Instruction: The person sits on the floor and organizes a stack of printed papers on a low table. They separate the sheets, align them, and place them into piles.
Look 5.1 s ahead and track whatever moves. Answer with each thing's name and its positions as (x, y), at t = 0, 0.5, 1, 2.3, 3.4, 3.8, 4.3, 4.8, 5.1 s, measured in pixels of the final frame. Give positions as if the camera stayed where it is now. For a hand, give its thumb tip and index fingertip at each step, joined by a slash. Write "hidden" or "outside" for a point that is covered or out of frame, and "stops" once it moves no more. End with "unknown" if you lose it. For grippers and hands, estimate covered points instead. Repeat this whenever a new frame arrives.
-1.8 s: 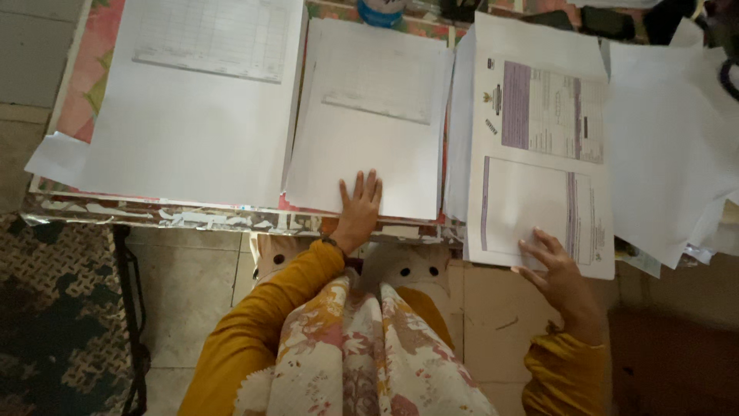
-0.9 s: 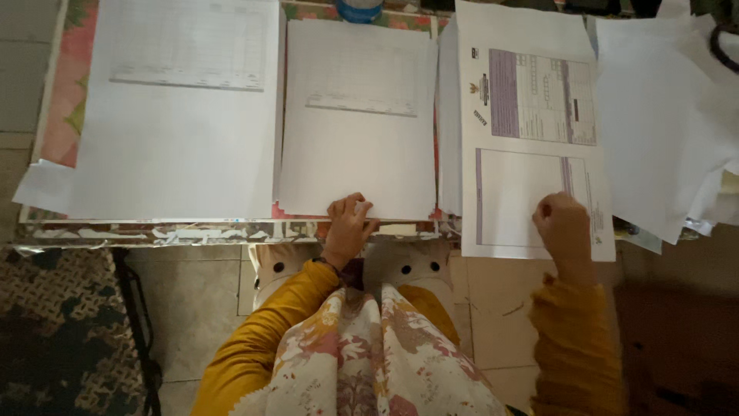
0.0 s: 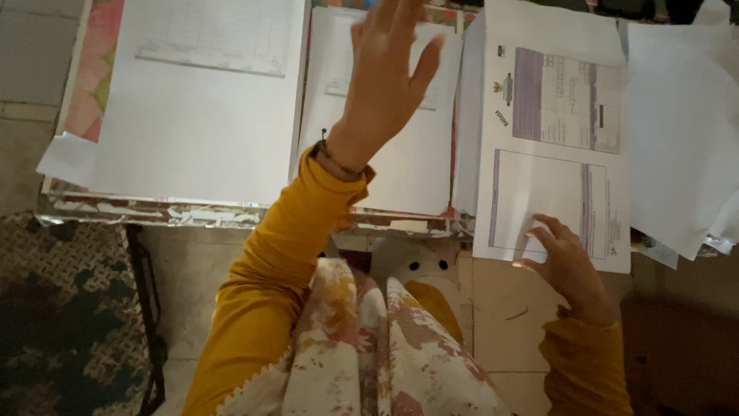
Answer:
purple printed form: (554, 139) (554, 139) (554, 139) (554, 139) (554, 136) (534, 132) (371, 99) (368, 109) (378, 111)
white sheet with printed table: (202, 88) (202, 88) (202, 88) (202, 88) (202, 79) (200, 82) (200, 84) (202, 76) (237, 80)
left hand: (435, 53)/(432, 3) (311, 219)/(294, 174) (381, 244)/(385, 236) (307, 211)/(315, 200) (247, 216)/(236, 195) (246, 208)/(239, 189) (246, 210)/(238, 190) (214, 186)/(217, 158) (245, 179)/(260, 148)
right hand: (519, 271)/(532, 242) (519, 269)/(525, 239) (525, 270)/(525, 246) (526, 270)/(536, 256) (529, 253)/(526, 238) (481, 209)/(467, 191) (340, 176)/(331, 170) (325, 195)/(331, 168) (401, 221)/(419, 193)

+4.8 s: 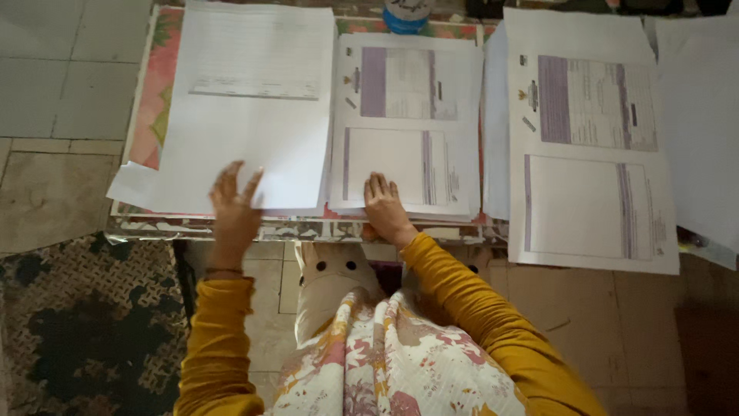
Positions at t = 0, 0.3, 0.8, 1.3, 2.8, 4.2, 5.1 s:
white sheet with printed table: (251, 106) (280, 107) (410, 120) (411, 127) hidden hidden hidden
purple printed form: (587, 141) (587, 141) (587, 141) (590, 143) (406, 128) hidden hidden
white sheet with printed table: hidden (251, 111) (251, 111) (251, 111) (251, 111) (398, 125) (402, 125)
left hand: (261, 204)/(264, 178) (287, 196)/(301, 167) (414, 213)/(426, 185) (431, 226)/(427, 189) (289, 216)/(286, 197) (439, 224)/(437, 188) (399, 227)/(397, 205)
right hand: (361, 208)/(366, 182) (436, 229)/(453, 201) (547, 279)/(556, 240) (570, 257)/(551, 232) (363, 212)/(361, 190) (588, 220)/(590, 219) (551, 277)/(565, 252)

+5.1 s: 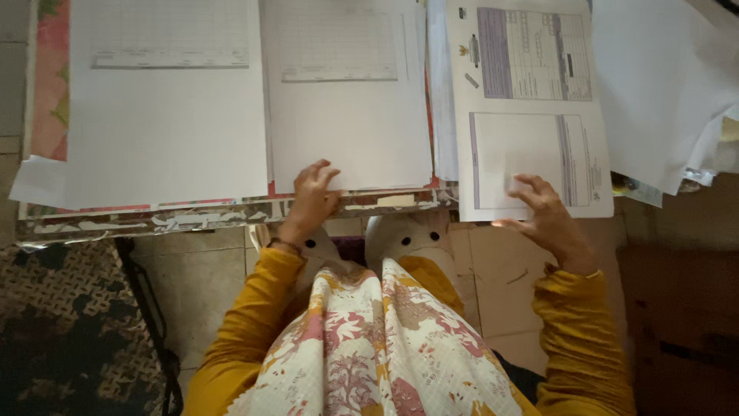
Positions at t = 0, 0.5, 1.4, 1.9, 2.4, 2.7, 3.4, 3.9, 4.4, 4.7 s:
purple printed form: (529, 104) (530, 105) (489, 96) (333, 79) (376, 81) (376, 81) hidden hidden hidden hidden
white sheet with printed table: (167, 81) (167, 81) (159, 82) (152, 80) (248, 67) (360, 84) (352, 83) hidden hidden hidden
purple printed form: hidden hidden (524, 97) (524, 97) (524, 97) (524, 97) (521, 96) (338, 79) (338, 96) (343, 97)
left hand: (349, 195)/(344, 172) (341, 209)/(342, 200) (230, 210)/(214, 178) (214, 201)/(210, 168) (283, 176)/(297, 145) (368, 179)/(383, 148) (283, 186)/(269, 166) (248, 203)/(234, 183) (280, 164)/(290, 150) (291, 160)/(301, 147)
right hand: (498, 227)/(509, 201) (476, 220)/(484, 200) (413, 151)/(404, 143) (294, 157)/(271, 152) (401, 188)/(407, 166) (484, 229)/(494, 194) (476, 178)/(461, 162) (309, 166)/(309, 160) (296, 167)/(299, 171) (292, 146)/(299, 161)

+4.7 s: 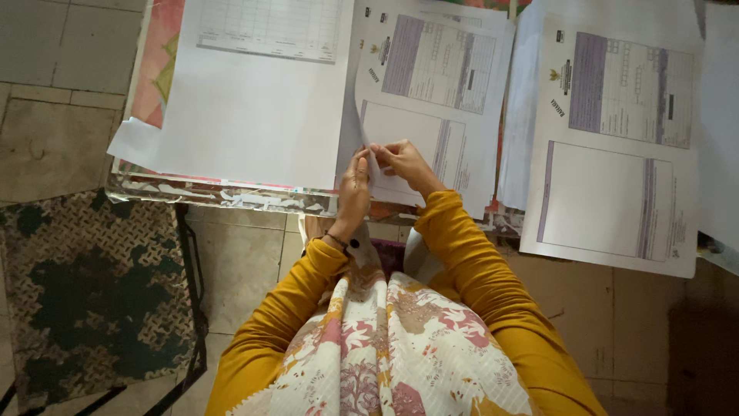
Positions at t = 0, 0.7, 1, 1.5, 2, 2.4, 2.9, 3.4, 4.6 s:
purple printed form: (425, 106) (423, 107) (429, 100) (423, 99) (424, 104) (475, 88) (446, 76) (422, 98) (419, 107)
white sheet with printed table: (259, 72) (259, 72) (259, 72) (259, 72) (260, 73) (274, 63) (375, 156) hidden hidden
left hand: (362, 161)/(373, 149) (368, 176)/(364, 164) (354, 165)/(349, 152) (363, 217)/(352, 217) (295, 191)/(288, 171) (308, 164)/(318, 143) (451, 225)/(456, 183) (452, 223)/(445, 218) (341, 193)/(334, 194)
right hand: (364, 146)/(366, 162) (358, 169)/(364, 162) (377, 168)/(381, 161) (376, 180)/(378, 169) (382, 173)/(384, 163) (524, 112)/(512, 101) (422, 130)/(407, 109) (386, 191)/(379, 161) (382, 199)/(378, 197)

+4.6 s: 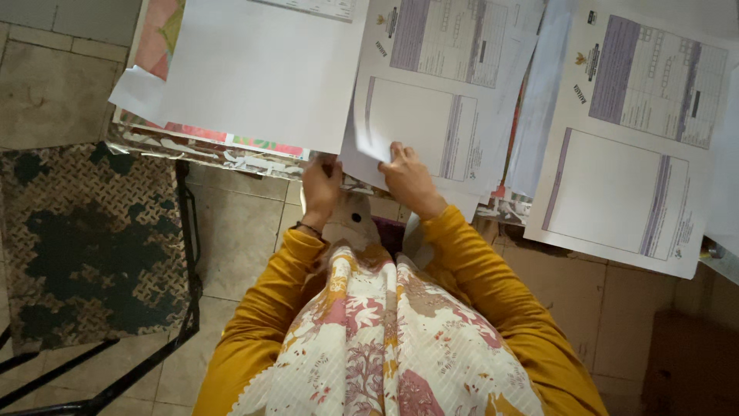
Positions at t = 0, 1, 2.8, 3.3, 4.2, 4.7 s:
purple printed form: (436, 81) (452, 76) (470, 81) hidden hidden hidden
white sheet with printed table: (266, 40) (266, 40) (292, 80) (450, 74) (433, 81) (438, 74)
left hand: (347, 166)/(339, 166) (386, 171)/(378, 157) (240, 37)/(212, 62) (334, 136)/(326, 135) (363, 178)/(342, 170) (373, 181)/(345, 162)
right hand: (388, 176)/(384, 173) (379, 178)/(385, 166) (378, 159)/(362, 167) (499, 113)/(543, 103) (418, 208)/(422, 198) (399, 212)/(402, 188)

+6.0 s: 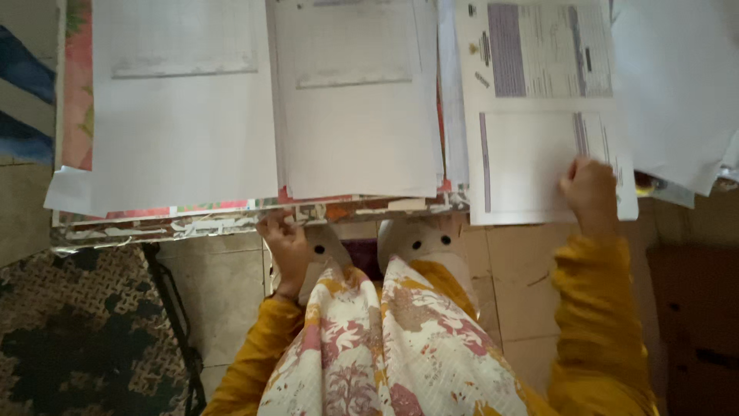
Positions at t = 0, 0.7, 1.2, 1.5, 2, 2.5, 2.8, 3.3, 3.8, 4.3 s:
red pen: hidden hidden hidden hidden hidden (32, 189) (349, 175) (257, 120) (180, 89) (182, 116)
left hand: (293, 233)/(295, 216) (173, 225)/(159, 212) (156, 209)/(97, 201) (124, 204)/(84, 188) (109, 171)/(105, 161) (69, 213)/(62, 207) (348, 214)/(344, 201) (277, 227)/(274, 217) (243, 210)/(227, 163) (237, 209)/(233, 177)
right hand: (571, 174)/(571, 179) (543, 195)/(544, 198) (401, 226)/(423, 202) (409, 228)/(428, 197) (415, 230)/(429, 198) (387, 223)/(394, 206) (333, 198)/(328, 189) (281, 141)/(248, 116) (190, 95)/(171, 73) (190, 125)/(178, 113)

